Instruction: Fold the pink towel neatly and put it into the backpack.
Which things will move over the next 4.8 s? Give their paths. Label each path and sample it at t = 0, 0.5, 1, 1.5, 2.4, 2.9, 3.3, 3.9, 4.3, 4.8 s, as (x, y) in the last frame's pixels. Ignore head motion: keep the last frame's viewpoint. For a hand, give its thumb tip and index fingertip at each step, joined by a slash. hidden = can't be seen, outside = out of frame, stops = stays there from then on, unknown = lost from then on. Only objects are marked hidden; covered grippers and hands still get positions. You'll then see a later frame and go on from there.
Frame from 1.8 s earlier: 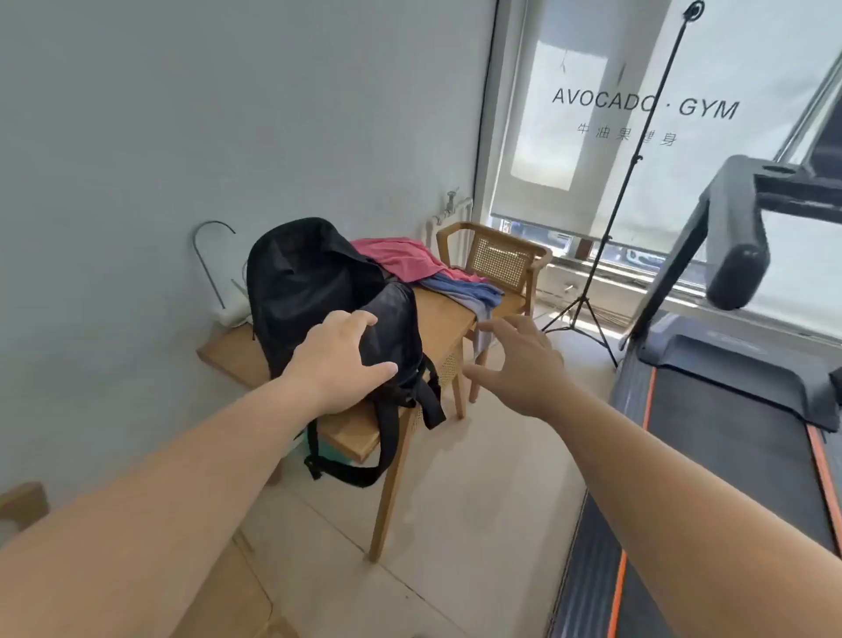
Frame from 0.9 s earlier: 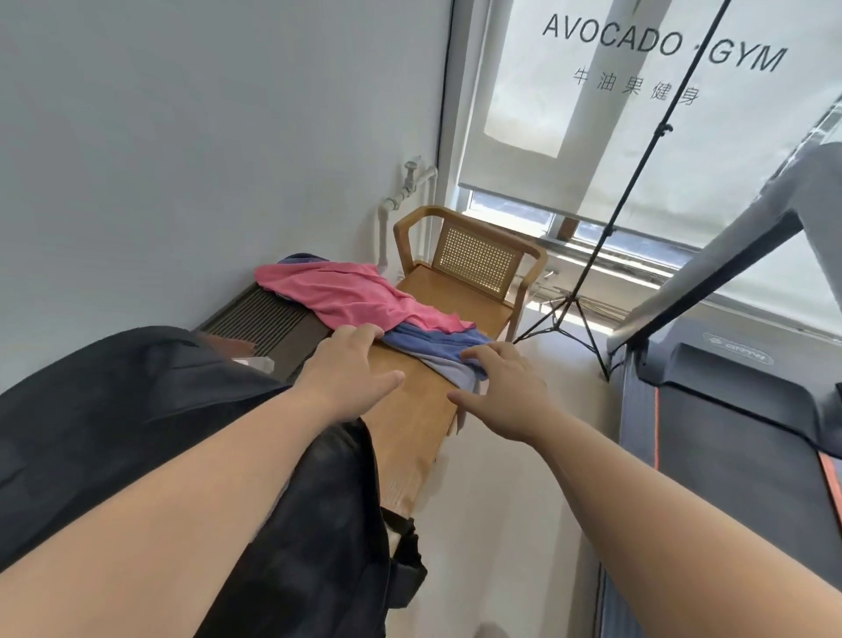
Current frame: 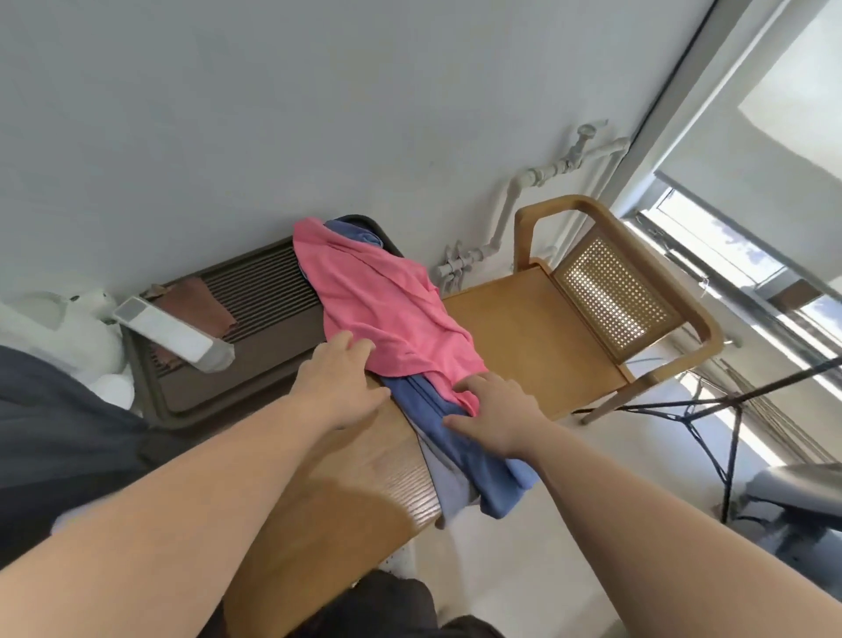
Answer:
pink towel: (389, 310) (385, 315) (406, 309) (394, 342) (376, 289) (416, 402) (422, 421) (406, 433) (415, 399) (421, 440)
left hand: (388, 388)/(369, 344) (386, 388)/(373, 340) (393, 319)/(391, 321) (389, 311)/(350, 314) (295, 344)/(307, 334) (358, 546)/(377, 526) (377, 577)/(392, 561) (326, 480)/(297, 490) (332, 484)/(330, 482) (339, 517)/(335, 509)
right hand: (446, 416)/(453, 387) (419, 393)/(432, 394) (441, 308)/(431, 294) (493, 228)/(479, 243) (512, 230)/(507, 228) (536, 391)/(524, 400) (542, 406)/(517, 397) (431, 450)/(396, 393) (317, 446)/(298, 401) (352, 446)/(343, 428)

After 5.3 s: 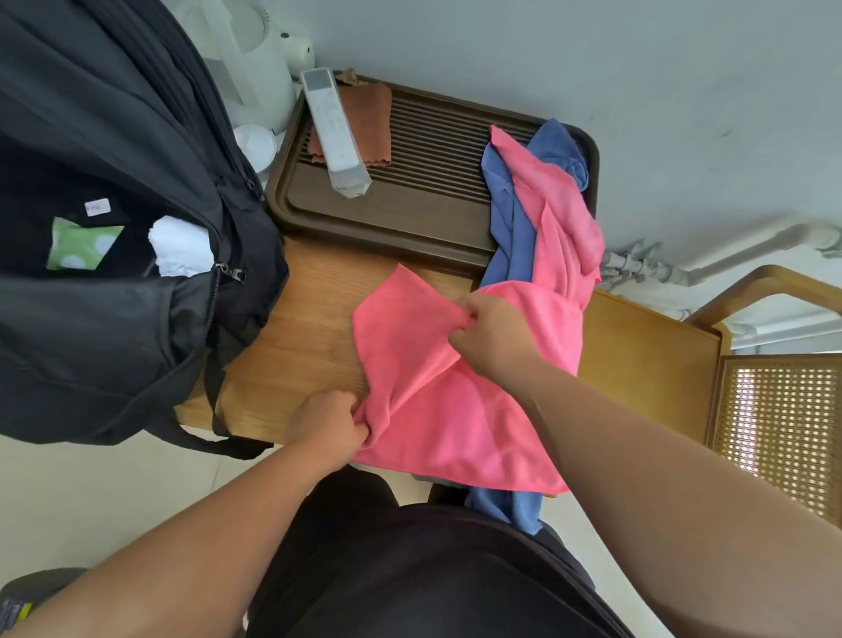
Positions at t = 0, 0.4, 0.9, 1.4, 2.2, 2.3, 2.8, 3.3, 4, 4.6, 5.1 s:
pink towel: (460, 391) (448, 405) (420, 402) (436, 403) (414, 408) (409, 404) (402, 400) (395, 390) (466, 390) (486, 378) (468, 398)
left hand: (366, 421)/(353, 429) (356, 407)/(329, 422) (317, 443)/(293, 452) (361, 373)/(373, 354) (317, 395)/(317, 392) (313, 395)/(310, 390) (303, 383)/(314, 368) (264, 405)/(252, 402) (418, 446)/(426, 426) (491, 467)/(499, 442) (397, 398)/(376, 394)
right hand: (466, 335)/(449, 329) (401, 347)/(386, 321) (381, 313)/(367, 305) (384, 335)/(373, 340) (334, 242)/(321, 249) (327, 254)/(313, 266) (320, 230)/(312, 237) (328, 301)/(325, 289) (466, 304)/(448, 277) (525, 354)/(515, 296) (456, 343)/(452, 315)

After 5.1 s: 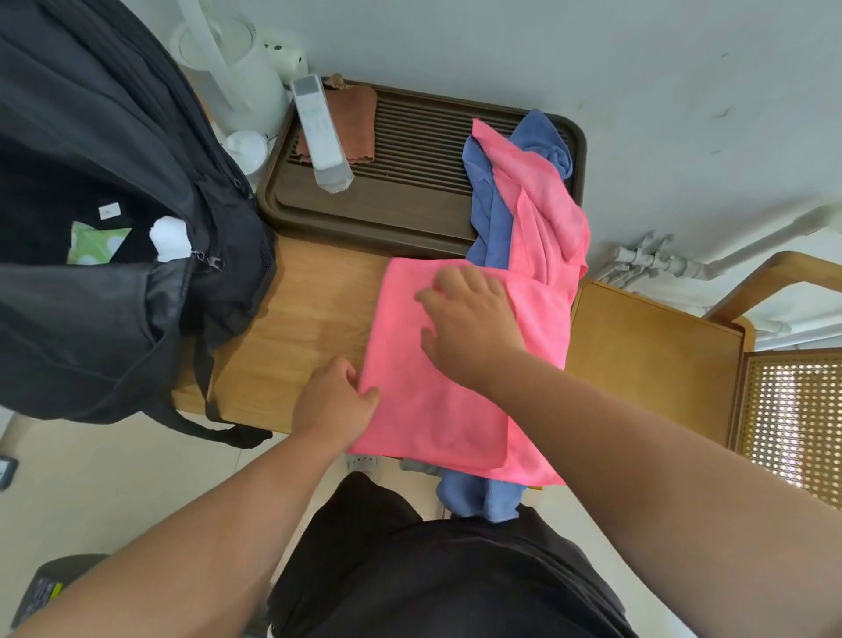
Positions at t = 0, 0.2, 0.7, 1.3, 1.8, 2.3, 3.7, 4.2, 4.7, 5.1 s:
pink towel: (445, 384) (431, 385) (401, 370) (372, 368) (374, 353) (367, 356) (406, 363) (404, 370) (401, 371) (396, 372)
left hand: (377, 385)/(357, 381) (366, 401)/(350, 410) (320, 395)/(301, 391) (284, 381)/(289, 368) (405, 425)/(382, 399) (367, 429)/(357, 431) (474, 473)/(467, 471) (383, 320)/(366, 288) (357, 283)/(358, 275) (331, 279)/(317, 291)
right hand: (429, 328)/(426, 301) (380, 324)/(377, 289) (328, 293)/(355, 271) (335, 320)/(347, 290) (429, 341)/(434, 304) (386, 323)/(404, 292) (490, 330)/(497, 305) (482, 290)/(488, 279) (490, 312)/(473, 300) (503, 330)/(504, 321)

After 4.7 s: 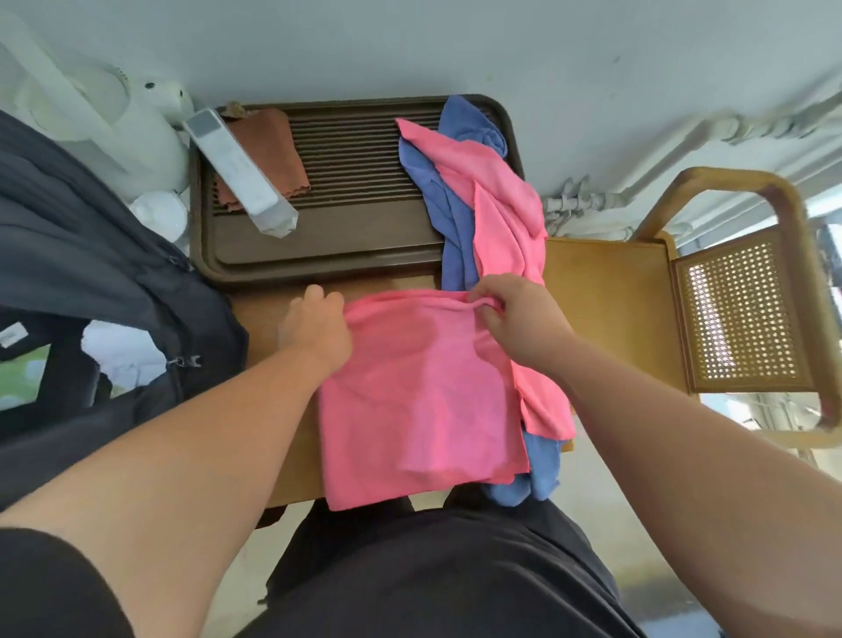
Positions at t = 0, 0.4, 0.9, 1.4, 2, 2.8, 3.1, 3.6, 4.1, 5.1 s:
pink towel: (418, 395) (427, 404) (504, 319) (595, 268) (602, 260) (501, 433) (454, 394) (449, 423) (445, 433) (434, 430)
left hand: (340, 322)/(335, 312) (326, 334)/(318, 352) (293, 277)/(282, 309) (329, 91)/(225, 79) (343, 82)/outside (331, 347)/(340, 340) (323, 322)/(347, 327) (323, 399)/(334, 398) (342, 491)/(346, 489) (360, 415)/(358, 406)
right hand: (487, 311)/(466, 305) (515, 329)/(512, 320) (669, 228)/(666, 237) outside outside (621, 283)/(627, 304) (540, 261)/(537, 269) (542, 364)/(541, 373) (539, 470)/(542, 473) (489, 411)/(490, 367)

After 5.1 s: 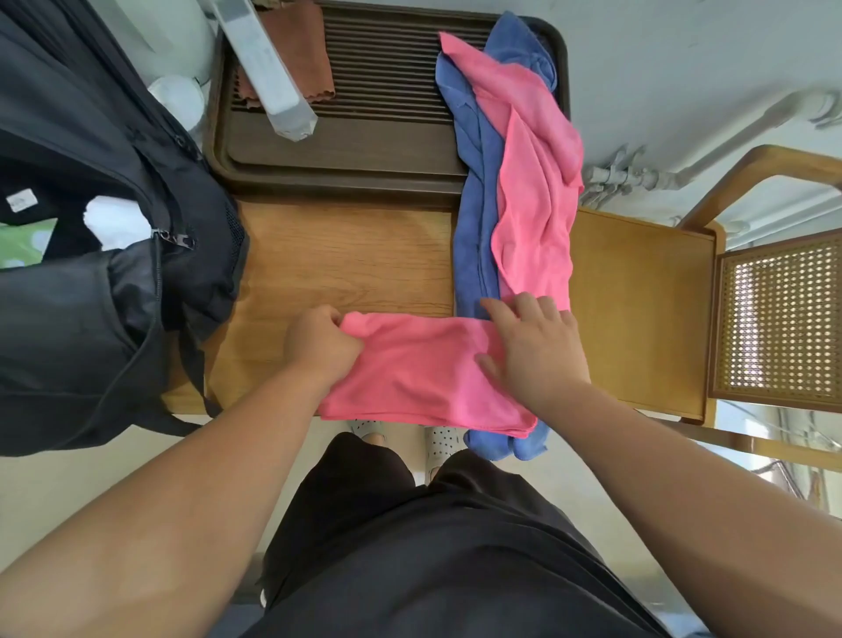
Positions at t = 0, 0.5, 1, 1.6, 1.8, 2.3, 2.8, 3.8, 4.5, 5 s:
pink towel: (424, 370) (358, 339) (370, 335) (418, 319) (419, 319) (425, 328) (414, 332) (381, 333) stops
left hand: (351, 342)/(350, 332) (277, 325)/(277, 309) (297, 335)/(292, 302) (457, 308)/(443, 286) (430, 322)/(437, 306) (451, 355)/(397, 284) (412, 345)/(357, 300) (372, 359)/(353, 269) (368, 355)/(363, 297) (384, 363)/(357, 301)
right hand: (484, 360)/(493, 316) (425, 295)/(425, 274) (341, 367)/(342, 303) (462, 335)/(451, 294) (459, 342)/(447, 337) (463, 349)/(463, 337) (435, 299)/(420, 267) (400, 341)/(392, 260) (425, 334)/(413, 322) (369, 354)/(385, 284)

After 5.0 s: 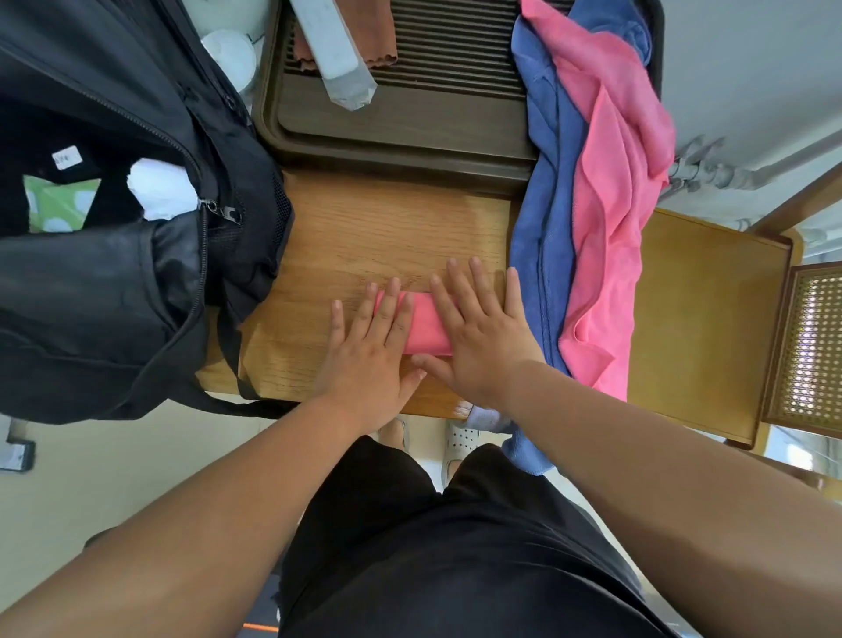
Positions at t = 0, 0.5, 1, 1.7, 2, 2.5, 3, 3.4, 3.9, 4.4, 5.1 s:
pink towel: (425, 324) (435, 344) (383, 262) outside outside outside outside outside outside (35, 143) outside
black backpack: (118, 210) (118, 210) (118, 210) (118, 210) outside outside (80, 149) (22, 185) (57, 205) (49, 211) (47, 212)
left hand: (427, 361)/(403, 291) (428, 348)/(412, 327) (352, 301)/(340, 237) (34, 326)/outside outside outside outside outside outside outside outside
right hand: (413, 350)/(435, 275) (441, 350)/(454, 318) (407, 266)/(421, 168) outside outside outside/(43, 2) outside outside outside outside outside

